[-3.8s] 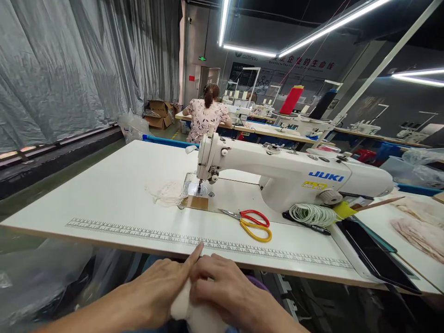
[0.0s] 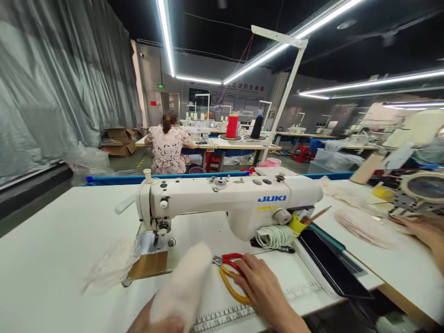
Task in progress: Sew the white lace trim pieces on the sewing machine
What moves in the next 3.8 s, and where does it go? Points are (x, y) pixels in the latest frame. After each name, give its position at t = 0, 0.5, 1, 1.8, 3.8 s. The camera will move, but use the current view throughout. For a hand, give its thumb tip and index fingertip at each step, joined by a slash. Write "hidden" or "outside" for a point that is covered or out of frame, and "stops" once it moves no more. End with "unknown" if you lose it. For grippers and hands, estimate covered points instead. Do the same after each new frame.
stack of cream fabric pads: hidden (203, 262) (199, 255) (186, 246) (202, 217)
red and yellow handled scissors: (229, 271) (266, 259) stops
right hand: (237, 268)/(235, 266) (214, 279)/(200, 277) (210, 269)/(207, 258) (189, 268)/(197, 239) (198, 217)/(200, 213)

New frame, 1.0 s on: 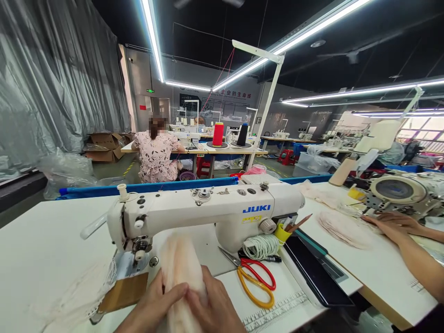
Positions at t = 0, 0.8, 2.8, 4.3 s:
stack of cream fabric pads: (182, 276) (168, 267) (189, 229) (174, 236)
white lace trim pieces: (75, 298) (75, 298) hidden (64, 309)
left hand: (182, 278)/(180, 268) (173, 289)/(174, 263) unknown
right hand: (193, 292)/(191, 278) (171, 291)/(181, 256) (184, 229)/(187, 225) (168, 287)/(163, 290)

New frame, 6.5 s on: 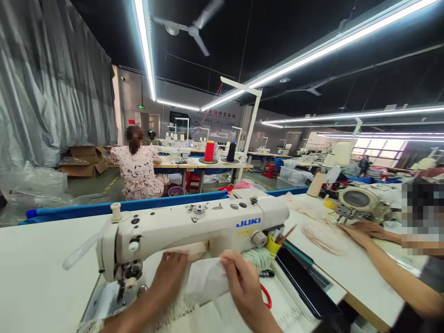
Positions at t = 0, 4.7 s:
white lace trim pieces: (198, 290) (220, 311)
right hand: (220, 257)/(214, 265) (256, 288)/(241, 291)

